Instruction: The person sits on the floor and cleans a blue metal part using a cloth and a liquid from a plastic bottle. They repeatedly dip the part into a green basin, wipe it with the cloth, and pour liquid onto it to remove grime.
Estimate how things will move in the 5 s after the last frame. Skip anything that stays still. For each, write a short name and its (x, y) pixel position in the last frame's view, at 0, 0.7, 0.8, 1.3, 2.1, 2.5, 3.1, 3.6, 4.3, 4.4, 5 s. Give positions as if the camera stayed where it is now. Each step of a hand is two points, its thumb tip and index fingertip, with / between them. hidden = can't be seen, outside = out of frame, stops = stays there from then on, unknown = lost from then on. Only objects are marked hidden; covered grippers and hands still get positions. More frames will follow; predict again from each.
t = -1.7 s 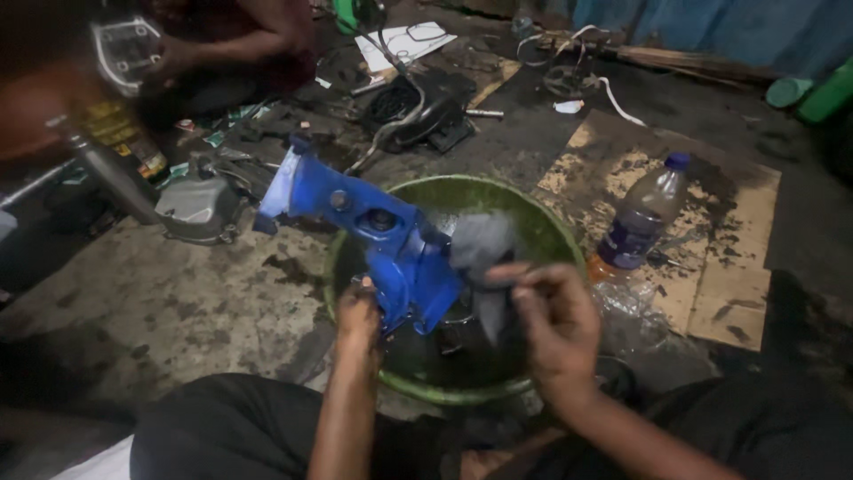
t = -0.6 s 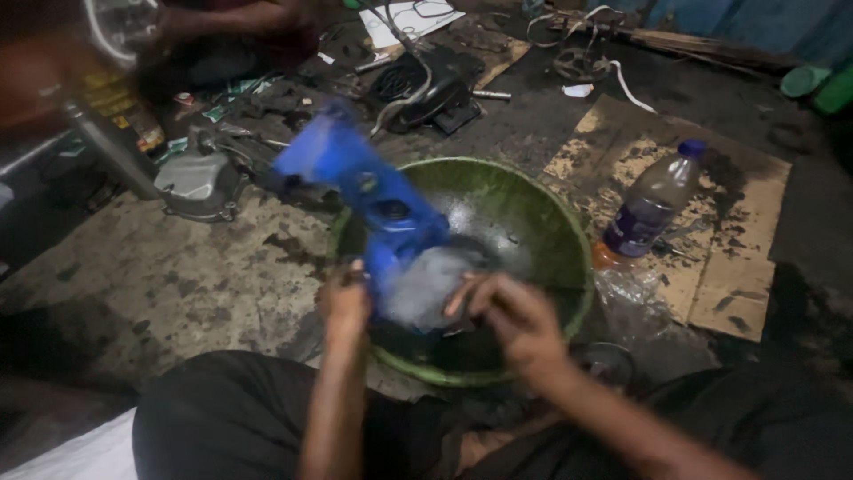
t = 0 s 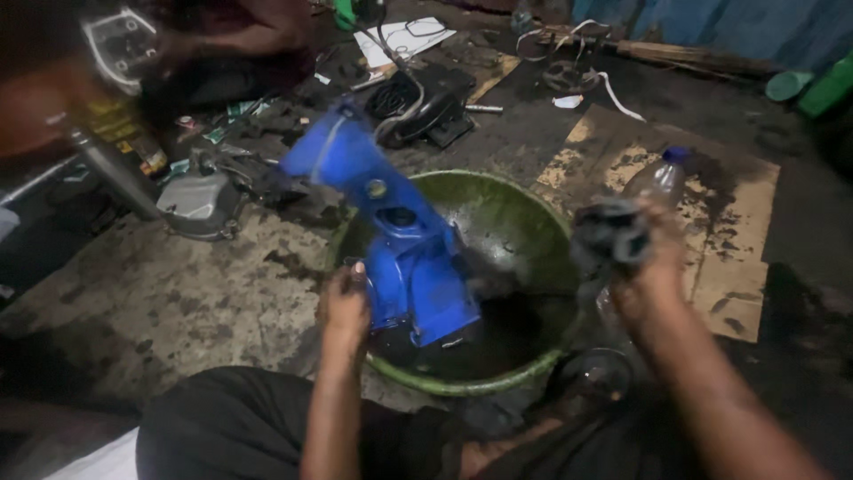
blue metal part: (393, 233) (453, 211) (463, 219) (475, 232) (391, 215) (395, 207) (397, 214) (448, 234) (446, 258) (459, 265) (443, 260)
grey cloth: (610, 236) (423, 284) (424, 284) (462, 270) (556, 260) (582, 216) (462, 286) (491, 244) (519, 229) (522, 216) (507, 235)
left hand: (357, 266)/(346, 268) (384, 267)/(383, 266) (391, 268)/(387, 263) (411, 278)/(400, 268) (357, 277)/(344, 272) (353, 268)/(353, 273) (356, 269)/(356, 277) (398, 271)/(394, 282) (387, 278)/(391, 283) (399, 281)/(392, 280) (385, 279)/(386, 286)
right hand: (655, 207)/(641, 203) (461, 318)/(441, 288) (457, 319)/(444, 279) (472, 313)/(465, 302) (572, 249)/(564, 239) (533, 254)/(547, 236) (488, 295)/(485, 295) (482, 277)/(484, 267) (514, 267)/(517, 252) (504, 269)/(507, 257) (565, 220)/(545, 240)

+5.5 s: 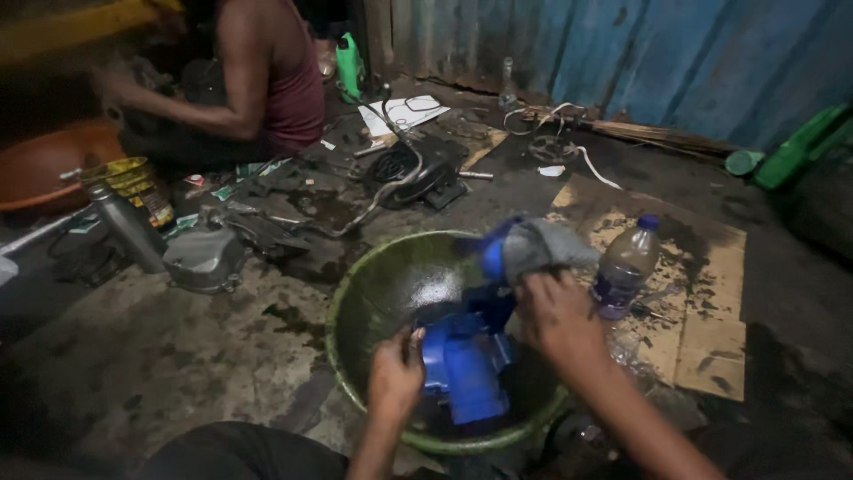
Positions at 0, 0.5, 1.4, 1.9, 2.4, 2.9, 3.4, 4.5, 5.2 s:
blue metal part: (480, 327) (476, 325) (466, 327) (455, 301) (474, 338) (467, 336) (467, 339) (473, 341) (389, 316)
grey cloth: (546, 249) (491, 301) (561, 246) (479, 282) (566, 260) (549, 264) (521, 314) (552, 315) (568, 276)
left hand: (419, 336)/(411, 327) (410, 336)/(405, 324) (401, 327)/(388, 327) (393, 322)/(387, 326) (413, 337)/(403, 339) (404, 334)/(395, 334) (408, 331)/(400, 325) (411, 330)/(404, 331) (324, 328)/(328, 326)
right hand: (524, 295)/(527, 283) (496, 350)/(492, 330) (542, 294)/(556, 272) (505, 318)/(512, 320) (557, 278)/(562, 276) (562, 267)/(555, 275) (536, 285)/(530, 283) (534, 306)/(534, 306) (584, 250)/(572, 256)

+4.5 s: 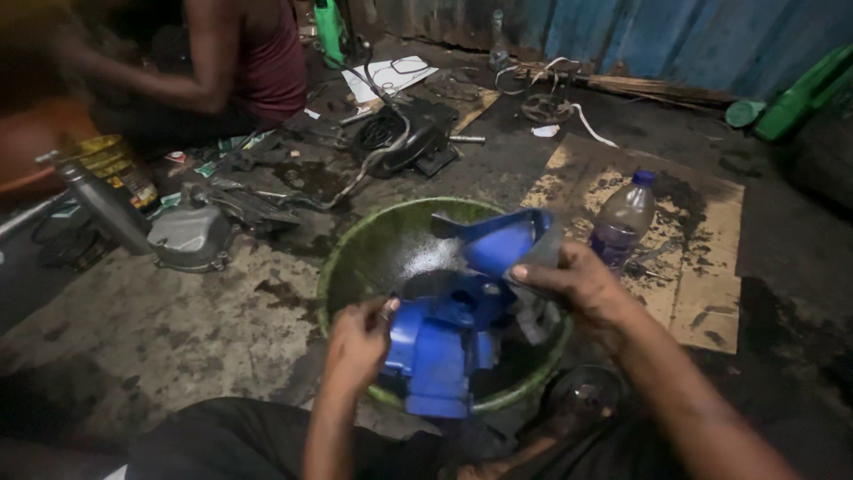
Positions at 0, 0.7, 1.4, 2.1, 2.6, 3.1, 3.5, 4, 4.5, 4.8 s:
blue metal part: (460, 309) (375, 286) (268, 260) stops
grey cloth: (540, 280) (558, 239) (586, 213) (475, 245) (516, 291) (489, 249) (431, 283) (462, 287) (434, 267) (470, 289)
left hand: (395, 300)/(389, 301) (308, 300)/(313, 298) (149, 255)/(202, 220) (453, 333)/(452, 287) (503, 374)/(527, 317) (453, 299)/(475, 263) (427, 252)/(420, 264) (429, 277)/(420, 265) (423, 238)/(429, 222) (409, 265)/(434, 231)
right hand: (521, 272)/(521, 271) (574, 212)/(561, 219) (588, 217)/(587, 214) (475, 285)/(458, 269) (554, 257)/(534, 248) (517, 243)/(493, 246) (464, 292)/(480, 263) (498, 258)/(501, 262) (465, 302)/(469, 255) (500, 272)/(488, 266)

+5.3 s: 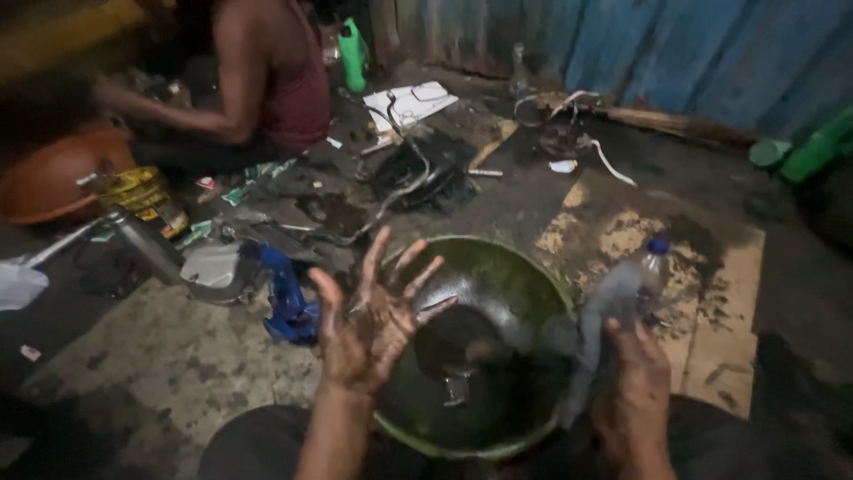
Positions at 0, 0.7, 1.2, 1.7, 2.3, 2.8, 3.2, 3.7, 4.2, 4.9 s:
grey cloth: (600, 327) (477, 339) (613, 344) (452, 364) (450, 293) (478, 314) (503, 325) (488, 360) outside (445, 225)
left hand: (309, 271)/(389, 226) (404, 314)/(441, 228) (265, 298)/(339, 189) (342, 324)/(384, 235) (369, 315)/(419, 254) (453, 366)/(441, 294) (470, 359)/(462, 302) (320, 255)/(382, 202) (384, 222)/(392, 225) (386, 238)/(451, 193)
right hand: (587, 331)/(592, 310) (482, 337)/(487, 331) (627, 302)/(600, 301) (452, 349)/(447, 328) (459, 337)/(456, 308) (503, 288)/(501, 280) (519, 293)/(515, 284) (513, 325)/(504, 324) (390, 369)/(378, 351) (462, 227)/(485, 199)

